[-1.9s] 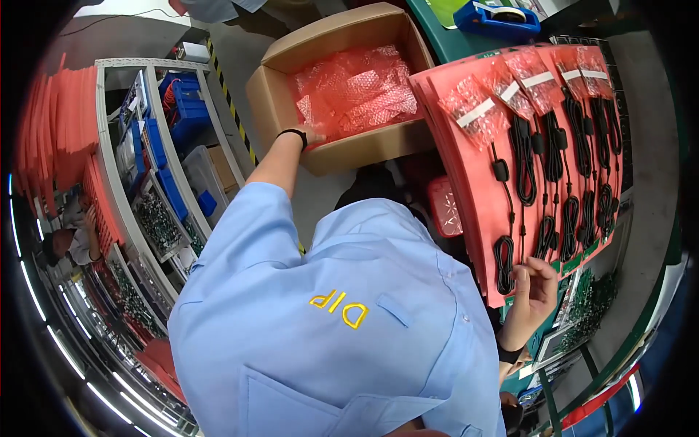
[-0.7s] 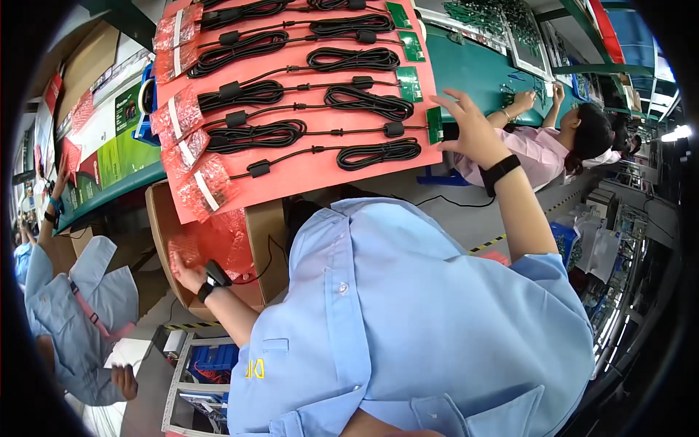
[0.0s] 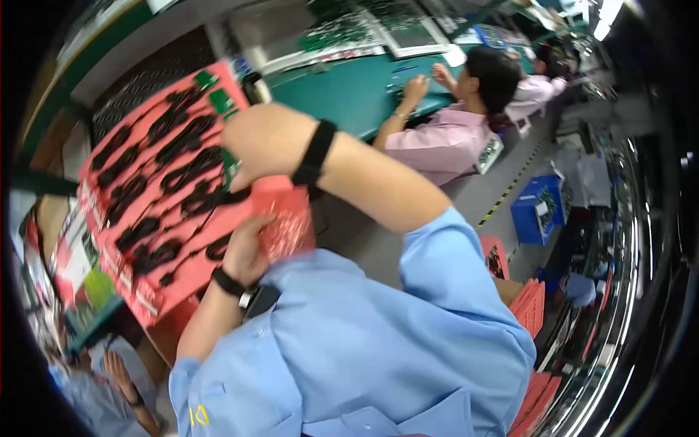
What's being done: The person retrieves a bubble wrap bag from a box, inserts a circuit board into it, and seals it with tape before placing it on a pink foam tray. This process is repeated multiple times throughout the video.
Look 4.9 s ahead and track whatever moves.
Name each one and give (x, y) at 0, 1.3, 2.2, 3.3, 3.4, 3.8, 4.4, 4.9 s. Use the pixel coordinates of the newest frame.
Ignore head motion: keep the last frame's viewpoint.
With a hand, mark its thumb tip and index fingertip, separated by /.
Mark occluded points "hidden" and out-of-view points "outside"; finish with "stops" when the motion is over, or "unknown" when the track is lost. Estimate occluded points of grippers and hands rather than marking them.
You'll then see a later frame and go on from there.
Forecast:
pink bubble wrap bag: (284, 221) (288, 184) (308, 202) (296, 183) (296, 181) (302, 186) (332, 199) (304, 209)
green circuit board with black cable: (230, 167) (296, 190) (307, 201) (296, 183) (296, 181) (302, 186) (332, 199) (304, 209)
white tape strip: hidden hidden hidden (318, 172) (304, 185) (303, 191) hidden hidden
left hand: (271, 218)/(281, 208) (288, 202)/(305, 189) (281, 194)/(303, 184) (297, 191)/(304, 181) (299, 193)/(305, 183) (299, 201)/(306, 193) (315, 237)/(323, 226) (227, 304)/(224, 302)
right hand: (245, 185)/(246, 149) (316, 202)/(309, 187) (321, 177)/(312, 182) (321, 172)/(311, 153) (307, 189)/(303, 160) (316, 198)/(297, 168) (343, 208)/(311, 182) (321, 180)/(310, 159)

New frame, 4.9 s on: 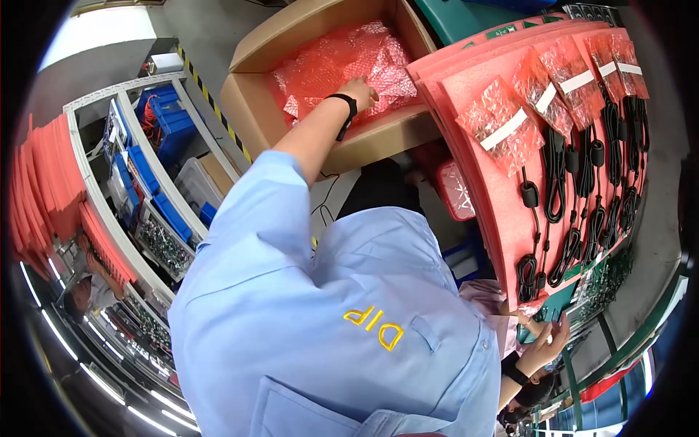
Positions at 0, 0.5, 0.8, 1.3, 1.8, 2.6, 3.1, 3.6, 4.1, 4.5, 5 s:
pink bubble wrap bag: (382, 74) (361, 60) (324, 17) (580, 236) (532, 286) (557, 280) (572, 262) (562, 278) (566, 277) (568, 269) (568, 262)
green circuit board with black cable: (574, 267) (574, 267) (574, 267) (577, 265) (601, 267) (571, 280) (568, 274) (565, 282) (568, 281) (570, 272) (570, 264)
white tape strip: hidden hidden hidden hidden hidden hidden hidden hidden hidden (555, 232) (566, 287)
left hand: (370, 97)/(369, 89) (347, 60)/(336, 59) (299, 33)/(300, 24) (595, 258)/(601, 239) (543, 283)/(541, 283) (575, 274)/(572, 285) (578, 275)/(577, 280) (582, 277)/(575, 282) (575, 278)/(573, 278) (573, 276)/(571, 276) (566, 274)/(570, 271)
right hand: (553, 322)/(565, 314) (557, 322)/(563, 316) (573, 293)/(576, 288) (572, 263)/(591, 254) (594, 266)/(596, 262) (573, 311)/(587, 308) (574, 274)/(581, 272) (567, 288)/(569, 288) (571, 230)/(563, 226) (551, 239)/(547, 242) (571, 291)/(578, 281)

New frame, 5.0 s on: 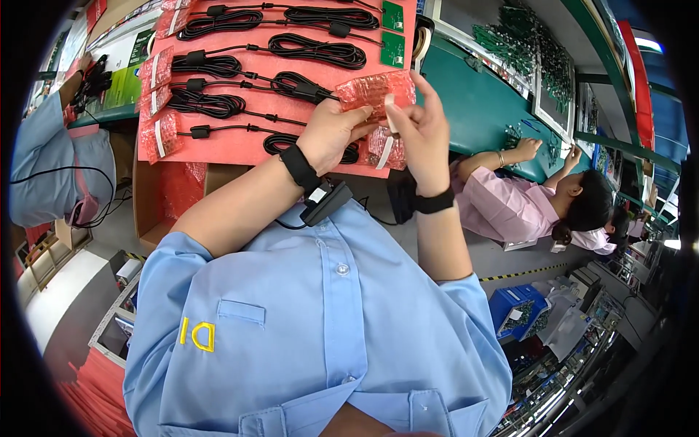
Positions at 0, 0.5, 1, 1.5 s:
pink bubble wrap bag: (376, 94) (376, 108) (424, 118) (424, 124)
green circuit board with black cable: (376, 94) (376, 108) (424, 118) (424, 124)
white tape strip: (390, 111) (376, 110) (419, 133) hidden
left hand: (371, 106)/(379, 98) (366, 112)/(375, 107) (390, 146)/(388, 140) (182, 170)/(182, 168)
right hand: (395, 107)/(404, 88) (385, 130)/(387, 87) (421, 134)/(403, 102) (447, 139)/(425, 99)

